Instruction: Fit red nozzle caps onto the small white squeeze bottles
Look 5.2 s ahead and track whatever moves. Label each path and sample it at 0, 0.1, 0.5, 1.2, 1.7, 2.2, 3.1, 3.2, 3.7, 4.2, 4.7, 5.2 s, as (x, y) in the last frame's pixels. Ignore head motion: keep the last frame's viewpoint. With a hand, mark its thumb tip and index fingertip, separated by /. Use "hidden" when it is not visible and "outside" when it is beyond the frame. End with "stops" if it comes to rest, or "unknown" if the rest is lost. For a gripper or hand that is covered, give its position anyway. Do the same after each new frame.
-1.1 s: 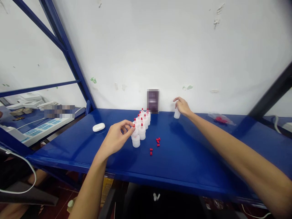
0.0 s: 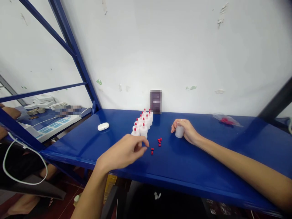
stack of white nozzle tops: (179, 131) (179, 133) (175, 135) (174, 144) (173, 146) (176, 141) (175, 142) (175, 143) (175, 143) (179, 148) (178, 149) (176, 143)
white nozzle top: hidden hidden hidden hidden hidden (156, 137) hidden hidden hidden hidden (146, 143) (146, 143)
small red cap: (152, 153) (152, 153) (154, 150) (168, 142) (158, 137) (148, 132) hidden hidden hidden hidden (144, 139) hidden
small red cap: (152, 149) (152, 149) (152, 149) (152, 149) (152, 149) (152, 149) hidden hidden hidden (172, 142) (157, 138) (144, 134)
left hand: (144, 147)/(147, 148) (151, 153)/(151, 154) (155, 152)/(152, 155) (167, 143)/(169, 142) (168, 145)/(169, 146) (151, 137)/(151, 138) (153, 149)/(153, 152) (154, 149)/(154, 154) (152, 151)/(154, 155) (171, 145)/(173, 142) (172, 147)/(174, 148) (145, 136)/(144, 136)
right hand: (175, 124)/(176, 128) (174, 126)/(174, 130) (169, 137)/(171, 140) (163, 146)/(166, 149) (166, 141)/(172, 153) (168, 132)/(173, 144) (166, 133)/(172, 146) (165, 134)/(171, 146) (165, 135)/(171, 148) (172, 138)/(172, 153) (169, 144)/(165, 154) (166, 138)/(163, 143)

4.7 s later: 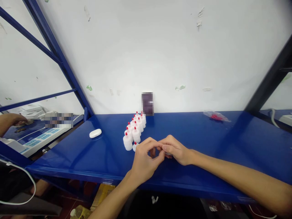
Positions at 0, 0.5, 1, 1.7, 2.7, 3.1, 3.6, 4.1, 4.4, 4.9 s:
stack of white nozzle tops: (167, 151) (166, 145) (166, 139) (169, 148) hidden hidden hidden hidden hidden (167, 138)
white nozzle top: hidden hidden hidden hidden hidden (140, 138) (136, 140) (136, 141) stops
small red cap: (148, 141) (135, 139) (135, 141) (135, 140) (135, 140) hidden hidden hidden hidden hidden
small red cap: (153, 148) (153, 148) (153, 148) (165, 145) (145, 136) (137, 133) (135, 135) (134, 137) stops
left hand: (163, 149)/(166, 150) (136, 140)/(136, 140) (142, 146)/(141, 142) (164, 146)/(165, 146) (164, 149)/(167, 146) (139, 135)/(139, 133) (136, 135)/(135, 136) (150, 144)/(152, 145) (149, 145)/(154, 145) (156, 150)/(157, 151)
right hand: (160, 146)/(158, 157) (157, 140)/(156, 145) (153, 143)/(161, 144) (164, 138)/(162, 151) (159, 147)/(156, 149) (157, 137)/(158, 142) (155, 139)/(159, 146) (158, 138)/(163, 139) (162, 138)/(159, 143) (164, 141)/(163, 144)

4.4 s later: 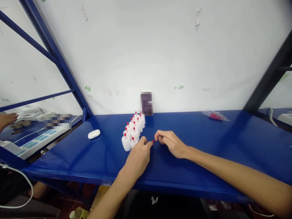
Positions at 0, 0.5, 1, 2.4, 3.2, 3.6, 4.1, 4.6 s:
stack of white nozzle tops: hidden (166, 138) (164, 145) hidden hidden hidden hidden hidden
white nozzle top: hidden hidden hidden hidden (130, 135) (134, 140) stops
small red cap: hidden hidden hidden hidden (129, 129) (133, 134) stops
left hand: (148, 146)/(153, 145) (155, 150)/(156, 151) (160, 152)/(165, 149) (163, 155)/(163, 157) (127, 132)/(129, 130) (132, 134)/(134, 133) stops
right hand: (161, 139)/(158, 144) (163, 141)/(162, 144) (158, 149)/(159, 150) (161, 155)/(161, 162) (157, 143)/(154, 145) (157, 141)/(156, 146) (155, 143)/(152, 141) (153, 143)/(151, 143)

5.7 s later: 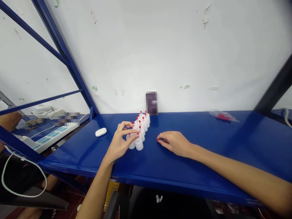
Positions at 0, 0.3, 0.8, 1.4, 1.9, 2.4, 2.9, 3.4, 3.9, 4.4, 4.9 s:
white nozzle top: hidden hidden hidden hidden hidden hidden hidden hidden (144, 159) (132, 152) (132, 152)
small red cap: (156, 141) (156, 141) (158, 141) (159, 144) (160, 148) hidden hidden hidden (141, 155) (130, 148) (130, 148)
small red cap: (150, 136) (150, 136) (150, 136) (150, 136) (150, 136) (150, 136) (150, 136) (150, 136) (150, 136) (152, 137) (163, 149)
left hand: (138, 135)/(140, 132) (138, 135)/(140, 133) (137, 133)/(138, 131) (158, 151)/(160, 143) (162, 149)/(164, 153) (161, 145)/(165, 144) (166, 144)/(173, 144) (172, 151)/(176, 155) (143, 157)/(144, 156) (126, 160)/(120, 164) (161, 151)/(159, 155)
right hand: (160, 141)/(158, 141) (159, 141)/(157, 142) (160, 141)/(157, 141) (159, 144)/(159, 147) (163, 142)/(159, 142) (162, 141)/(158, 143) (164, 144)/(159, 141) (164, 150)/(161, 143) (158, 141)/(155, 138) (153, 139)/(152, 140) (162, 152)/(155, 146)

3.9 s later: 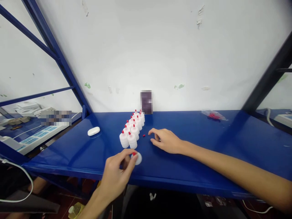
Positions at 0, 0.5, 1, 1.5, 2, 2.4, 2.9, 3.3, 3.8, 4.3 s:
stack of white nozzle tops: hidden hidden hidden hidden (159, 142) (161, 145) (163, 150) (164, 153) (125, 150) (126, 150)
white nozzle top: (137, 158) (124, 152) stops
small red cap: (134, 154) (124, 147) (124, 147) (124, 147) (124, 147) (124, 147) (124, 147) (124, 147) hidden hidden
small red cap: (144, 135) (146, 136) (156, 148) (155, 147) (153, 145) (152, 148) (157, 155) (139, 150) (118, 146) (123, 145)
left hand: (137, 156)/(138, 155) (119, 160)/(113, 163) (155, 150)/(153, 154) (157, 149)/(157, 153) (151, 147)/(153, 143) (151, 149)/(153, 147) (157, 156)/(159, 154) (160, 158)/(161, 157) (124, 147)/(124, 148) (124, 146)/(125, 142)
right hand: (152, 139)/(149, 137) (147, 138)/(147, 139) (156, 151)/(148, 145) (160, 156)/(151, 145) (153, 143)/(152, 145) (153, 146)/(152, 154) (154, 157)/(159, 160) (155, 156)/(159, 158) (153, 153)/(153, 150) (157, 150)/(161, 152)

